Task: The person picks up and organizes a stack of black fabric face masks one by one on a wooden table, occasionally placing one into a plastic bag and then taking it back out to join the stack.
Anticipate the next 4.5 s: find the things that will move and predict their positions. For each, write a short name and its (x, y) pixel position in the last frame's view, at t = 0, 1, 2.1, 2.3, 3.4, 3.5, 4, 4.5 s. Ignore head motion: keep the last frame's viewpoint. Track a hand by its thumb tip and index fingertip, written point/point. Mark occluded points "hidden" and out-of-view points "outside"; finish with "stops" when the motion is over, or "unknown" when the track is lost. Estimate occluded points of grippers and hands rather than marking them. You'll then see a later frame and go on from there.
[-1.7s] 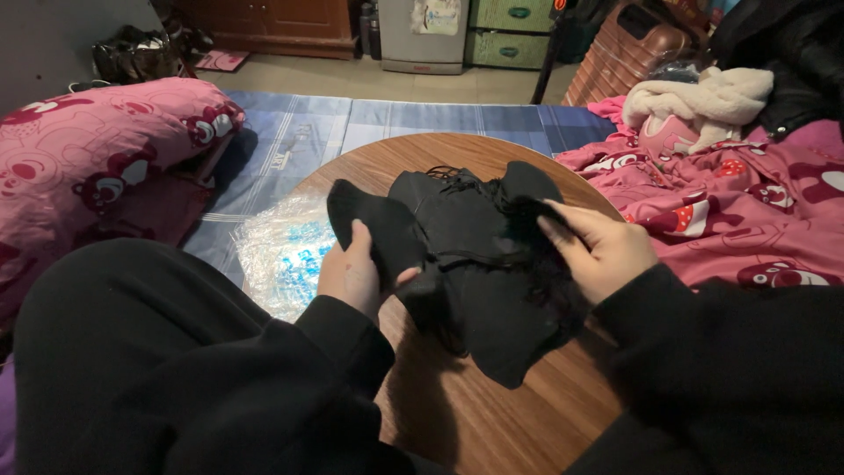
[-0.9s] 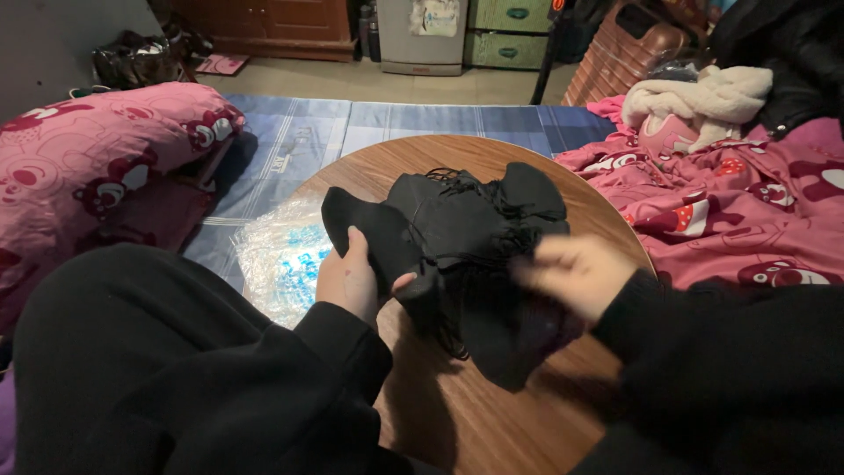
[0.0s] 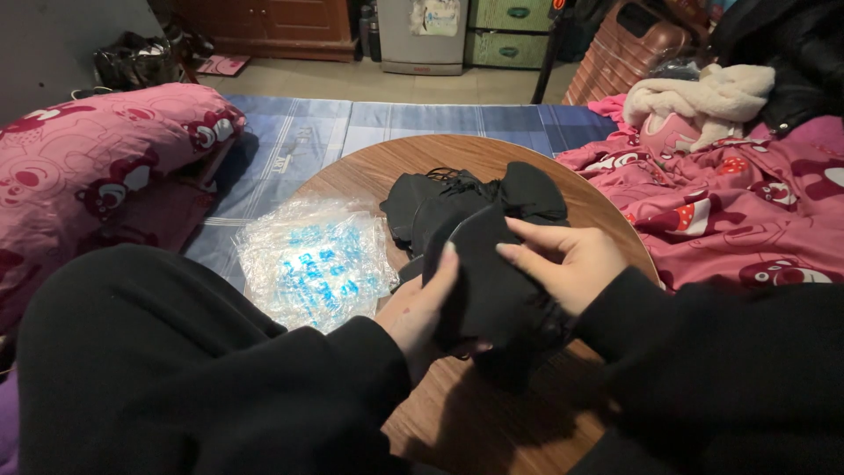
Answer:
stack of black face masks: (464, 288) (481, 288) (455, 268) (419, 248) (399, 243) (399, 243) (406, 247) (435, 268)
black face mask: hidden hidden hidden hidden (476, 320) (476, 320) (486, 311) (484, 295)
left hand: (466, 237)/(469, 269) (487, 266)/(490, 296) (450, 236)/(429, 260) (411, 219)/(417, 244) (378, 214)/(388, 235) (377, 215)/(388, 236) (386, 219)/(395, 240) (425, 231)/(440, 262)
right hand: (506, 256)/(510, 226) (497, 258)/(500, 237) (499, 281)/(499, 233) (503, 268)/(504, 248) (503, 348)/(472, 299) (507, 338)/(475, 305) (494, 334)/(499, 292) (488, 276)/(459, 258)

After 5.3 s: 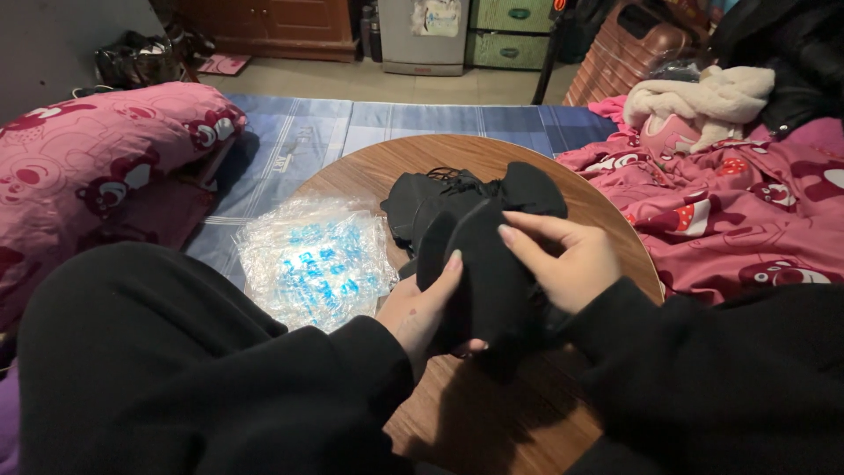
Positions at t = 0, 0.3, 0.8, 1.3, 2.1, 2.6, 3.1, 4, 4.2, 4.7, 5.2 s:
stack of black face masks: (455, 284) (475, 285) (478, 290) (481, 297) (494, 315) (492, 317) (440, 277) (437, 269) (428, 266) (445, 274) (442, 277)
small bundle of black face masks: hidden hidden hidden hidden hidden (581, 294) (581, 294) (647, 204) (578, 254) (542, 285) (544, 297)
black face mask: hidden hidden hidden hidden hidden hidden hidden hidden hidden (541, 275) (557, 234)
left hand: (467, 254)/(466, 276) (487, 263)/(483, 282) (485, 269)/(483, 293) (485, 291)/(475, 320) (495, 290)/(486, 330) (485, 292)/(486, 328) (441, 248)/(440, 281) (423, 240)/(428, 272) (420, 239)/(425, 269) (440, 245)/(437, 277) (422, 248)/(447, 263)
right hand: (503, 238)/(508, 215) (487, 250)/(491, 224) (482, 255)/(486, 234) (462, 269)/(458, 218) (499, 245)/(487, 240) (789, 144)/(723, 147) (643, 248)/(647, 244) (673, 165)/(682, 184) (611, 200)/(622, 200) (551, 279)/(578, 265) (601, 201)/(607, 203)

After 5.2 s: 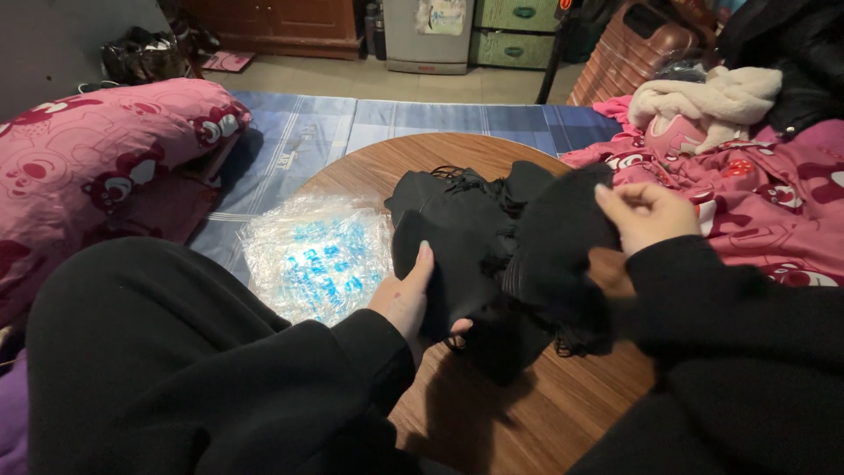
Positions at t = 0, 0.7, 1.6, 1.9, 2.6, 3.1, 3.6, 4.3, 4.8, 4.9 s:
stack of black face masks: (446, 272) (466, 283) (478, 288) (482, 293) (461, 264) (452, 263) (455, 269) (443, 282) (456, 282) (463, 284)
black face mask: (561, 231) (502, 265) hidden hidden hidden hidden hidden hidden hidden hidden
black face mask: hidden hidden hidden hidden hidden (546, 268) (548, 270) (552, 224) (495, 267) (490, 268)
left hand: (427, 242)/(450, 258) (499, 245)/(481, 275) (486, 275)/(481, 299) (475, 295)/(472, 303) (450, 246)/(452, 292) (442, 286)/(446, 277) (443, 295)/(449, 273) (438, 249)/(433, 287) (464, 246)/(483, 264) (486, 254)/(484, 276)
right hand: (606, 199)/(612, 200) (505, 239)/(516, 217) (488, 253)/(493, 231) (457, 272)/(452, 224) (492, 280)/(492, 244) (535, 262)/(575, 231) (554, 263)/(581, 244) (589, 192)/(596, 185) (504, 241)/(511, 222) (498, 246)/(502, 227)

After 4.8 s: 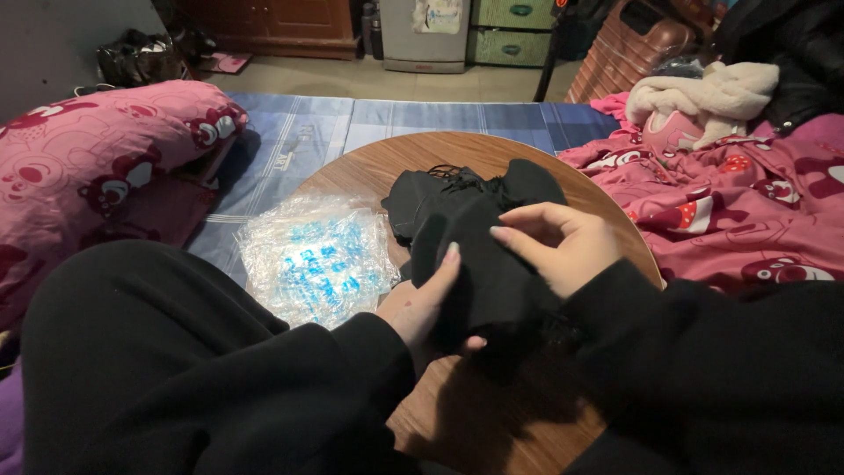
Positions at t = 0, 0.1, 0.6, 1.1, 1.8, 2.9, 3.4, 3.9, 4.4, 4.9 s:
stack of black face masks: (451, 280) (458, 282) (470, 284) (472, 287) (467, 282) (457, 266) (424, 253) (447, 265) (446, 264) (433, 273)
black face mask: hidden hidden hidden hidden hidden hidden (538, 266) (539, 266) (552, 242) (529, 223)
left hand: (459, 243)/(478, 262) (480, 251)/(479, 274) (495, 264)/(483, 290) (486, 273)/(478, 303) (459, 297)/(451, 290) (454, 246)/(455, 280) (411, 223)/(416, 264) (434, 234)/(438, 272) (438, 236)/(440, 272) (426, 236)/(415, 280)
right hand: (500, 238)/(506, 220) (493, 244)/(497, 225) (482, 250)/(484, 232) (482, 249)/(483, 226) (451, 269)/(453, 216) (475, 264)/(482, 235) (530, 270)/(567, 237) (546, 265)/(578, 245) (583, 205)/(601, 197) (555, 189)/(565, 182)

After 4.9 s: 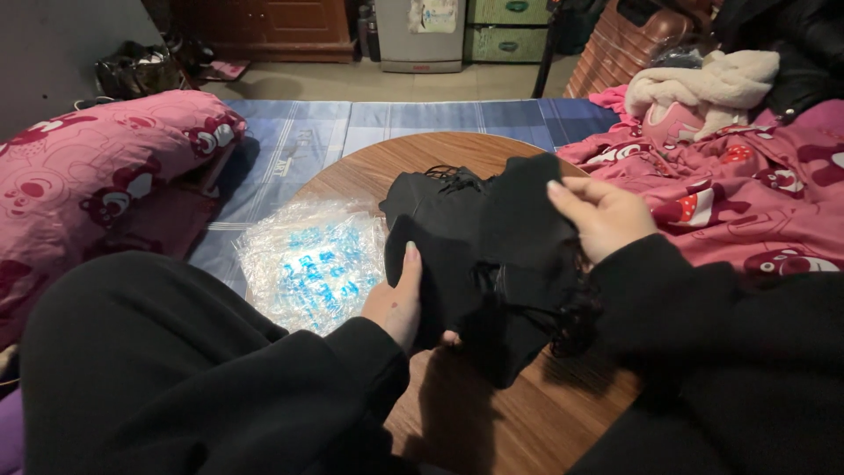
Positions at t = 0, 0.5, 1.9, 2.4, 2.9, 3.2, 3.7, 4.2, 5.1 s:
stack of black face masks: (430, 277) (433, 271) (462, 278) (462, 280) (466, 275) (463, 271) stops
black face mask: (525, 224) (480, 259) hidden hidden hidden hidden hidden hidden hidden
left hand: (420, 241)/(413, 284) (431, 243)/(450, 272) (489, 258)/(476, 293) (477, 264)/(472, 305) (461, 299)/(451, 286) (460, 297)/(454, 287) (460, 291)/(455, 282) stops
right hand: (550, 189)/(560, 181) (499, 232)/(505, 217) (476, 252)/(474, 223) (474, 255)/(474, 230) (442, 254)/(456, 235) (441, 256)/(452, 232) stops

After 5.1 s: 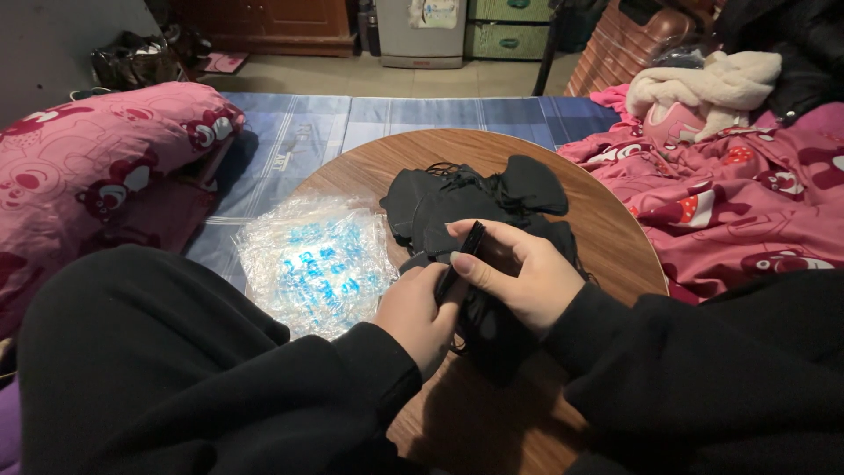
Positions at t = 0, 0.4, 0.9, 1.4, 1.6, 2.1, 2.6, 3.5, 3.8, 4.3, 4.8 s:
stack of black face masks: (462, 270) (462, 273) (464, 276) (437, 264) (439, 266) (444, 281) (452, 281) (475, 283) (472, 287) (464, 278) (428, 254)
black face mask: hidden hidden hidden (538, 267) (536, 266) (546, 222) (480, 262) hidden hidden hidden hidden
left hand: (460, 288)/(457, 281) (460, 288)/(454, 287) (458, 285)/(450, 293) (423, 237)/(427, 276) (433, 235)/(430, 276) (425, 247)/(454, 277) (419, 228)/(453, 250) (489, 262)/(484, 293) (482, 292)/(472, 317) (478, 287)/(467, 318) (416, 233)/(416, 271)
right hand: (446, 260)/(452, 227) (447, 263)/(453, 229) (448, 255)/(456, 236) (529, 273)/(567, 247) (541, 262)/(572, 241) (565, 176)/(581, 175) (494, 233)/(500, 216) (485, 246)/(486, 223) (459, 252)/(453, 205) (466, 259)/(466, 198) (494, 270)/(508, 231)

